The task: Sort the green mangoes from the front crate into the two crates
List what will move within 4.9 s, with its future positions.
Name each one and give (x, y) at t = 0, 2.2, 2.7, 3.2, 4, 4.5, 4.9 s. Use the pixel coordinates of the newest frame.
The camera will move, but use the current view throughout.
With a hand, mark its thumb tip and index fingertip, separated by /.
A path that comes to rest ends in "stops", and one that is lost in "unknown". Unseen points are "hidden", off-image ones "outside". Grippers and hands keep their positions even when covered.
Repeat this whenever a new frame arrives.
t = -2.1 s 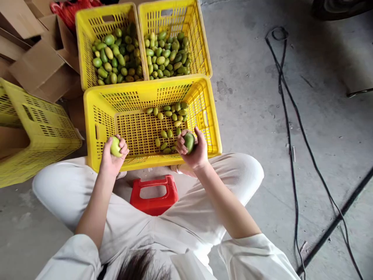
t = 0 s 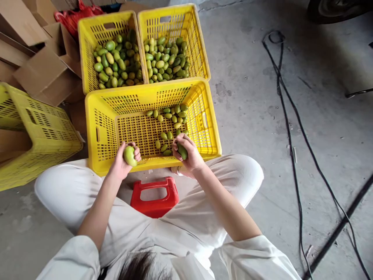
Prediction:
light green mango: (129, 156) (135, 159) (117, 62) hidden hidden hidden hidden
left hand: (129, 140)/(133, 146) (135, 151)/(136, 154) (104, 51)/(114, 56) (146, 115)/(147, 114) (161, 128)/(163, 126) (145, 152)/(140, 149) (140, 142)/(138, 142)
right hand: (178, 137)/(181, 141) (159, 154)/(159, 155) (159, 154)/(160, 157) (160, 155)/(160, 159) (160, 160)/(159, 162) (160, 147)/(155, 143) (155, 147)/(156, 148)

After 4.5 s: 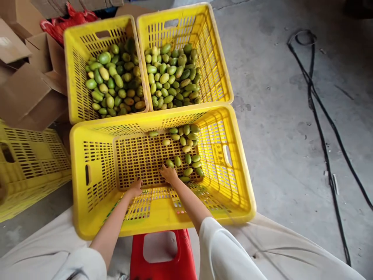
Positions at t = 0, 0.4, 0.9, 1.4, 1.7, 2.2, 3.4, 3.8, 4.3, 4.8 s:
yellow-green mango: hidden (131, 178) (119, 229) (128, 230) (121, 217) (122, 218) (135, 208) (131, 203) (127, 206) (124, 220)
pale yellow-green mango: hidden (164, 182) (183, 226) (163, 223) (178, 227) (174, 223) (166, 197) (177, 206) (176, 206) (178, 209)
left hand: (146, 186)/(140, 183) (140, 177)/(137, 177) (132, 240)/(131, 217) (126, 224)/(137, 217) (137, 210)/(133, 212) (134, 216)/(134, 207) (134, 197)/(136, 192) (133, 187)/(136, 190) (135, 189)/(136, 194) (135, 209)/(136, 201)
right hand: (164, 178)/(158, 171) (158, 183)/(160, 183) (181, 239)/(173, 202) (167, 213)/(159, 207) (164, 206)/(168, 212) (166, 226)/(163, 204) (168, 194)/(163, 183) (172, 185)/(162, 193) (165, 182)/(167, 198) (165, 202)/(168, 191)

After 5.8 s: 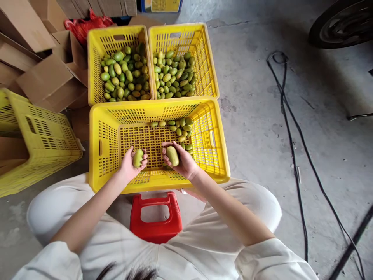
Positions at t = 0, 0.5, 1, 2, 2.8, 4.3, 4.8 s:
yellow-green mango: (138, 158) (139, 156) (143, 151) (150, 159) (148, 154) (140, 155) (145, 149)
pale yellow-green mango: (173, 156) (172, 155) (177, 148) (173, 153) (171, 147) (175, 150) (169, 146)
left hand: (137, 147)/(144, 150) (150, 153)/(146, 152) (147, 152)/(148, 144) (151, 150)/(155, 153) (146, 147)/(152, 146) (149, 150)/(147, 149) (145, 146)/(145, 142)
right hand: (170, 142)/(164, 144) (164, 152)/(164, 147) (173, 146)/(171, 135) (168, 143)/(166, 146) (174, 141)/(166, 135) (169, 148)/(169, 141) (173, 143)/(166, 137)

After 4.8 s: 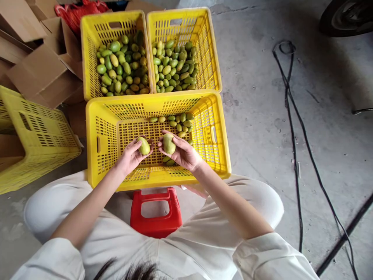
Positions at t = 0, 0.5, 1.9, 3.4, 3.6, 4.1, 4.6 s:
pale yellow-green mango: (169, 143) (170, 144) (167, 144) (171, 142) (176, 145) (178, 145) (170, 141)
left hand: (143, 143)/(144, 139) (143, 144)/(147, 138) (141, 142)/(146, 139) (147, 147)/(147, 142) (145, 143)/(146, 143) (149, 150)/(147, 145) (144, 143)/(147, 138)
right hand: (173, 139)/(165, 133) (176, 133)/(165, 134) (171, 142)/(165, 132) (173, 141)/(171, 133) (171, 143)/(173, 138) (174, 138)/(174, 136) (174, 139)/(170, 132)

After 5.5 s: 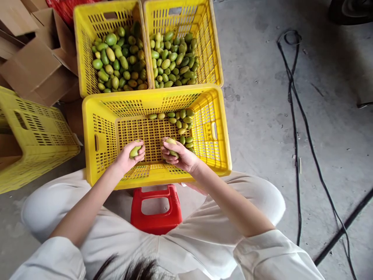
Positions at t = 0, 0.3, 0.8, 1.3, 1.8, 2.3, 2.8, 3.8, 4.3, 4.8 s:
yellow-green mango: (135, 152) (142, 145) (138, 147) (137, 149) (136, 149) (142, 142) (143, 147) (130, 153) (139, 158) (180, 70)
pale yellow-green mango: (172, 147) (167, 141) (171, 149) (171, 149) (171, 144) (169, 142) (177, 142) (164, 153) hidden hidden
left hand: (144, 142)/(142, 145) (139, 141)/(145, 138) (139, 139)/(143, 139) (145, 142)/(143, 144) (142, 143)/(143, 143) (141, 139)/(144, 135) (140, 140)/(145, 139) (140, 145)/(135, 148) (147, 150)/(141, 153) (173, 70)/(172, 67)
right hand: (165, 143)/(166, 143) (170, 137)/(164, 133) (170, 137)/(165, 139) (166, 138)/(165, 140) (167, 142)/(163, 134) (172, 138)/(165, 131) (176, 130)/(170, 133) (163, 145)/(162, 144) (171, 150)/(172, 147) (177, 161)/(176, 165)

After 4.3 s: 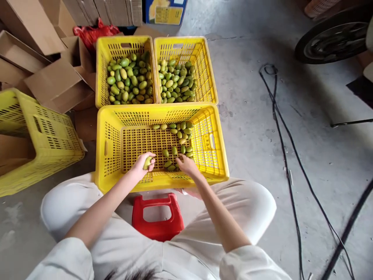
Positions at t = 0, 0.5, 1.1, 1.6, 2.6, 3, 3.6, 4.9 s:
yellow-green mango: (147, 162) (185, 91) hidden hidden hidden hidden hidden hidden
small green mango: (156, 127) (156, 127) (159, 128) (161, 129) (161, 156) (156, 159) (153, 150) (153, 153)
yellowish mango: (164, 126) (164, 126) (164, 126) (164, 126) (174, 151) (186, 155) (184, 145) (185, 151)
left hand: (154, 155)/(150, 158) (180, 91)/(179, 88) (161, 133)/(161, 125) (170, 132)/(167, 128) (175, 159)/(175, 149) (167, 164)/(164, 151) (156, 146)/(155, 143) (160, 148)/(160, 147)
right hand: (174, 157)/(175, 155) (179, 168)/(179, 172) (181, 169)/(179, 172) (182, 169)/(179, 171) (181, 153)/(173, 154) (179, 161)/(176, 149) (187, 139)/(181, 139) (179, 150)/(178, 145)

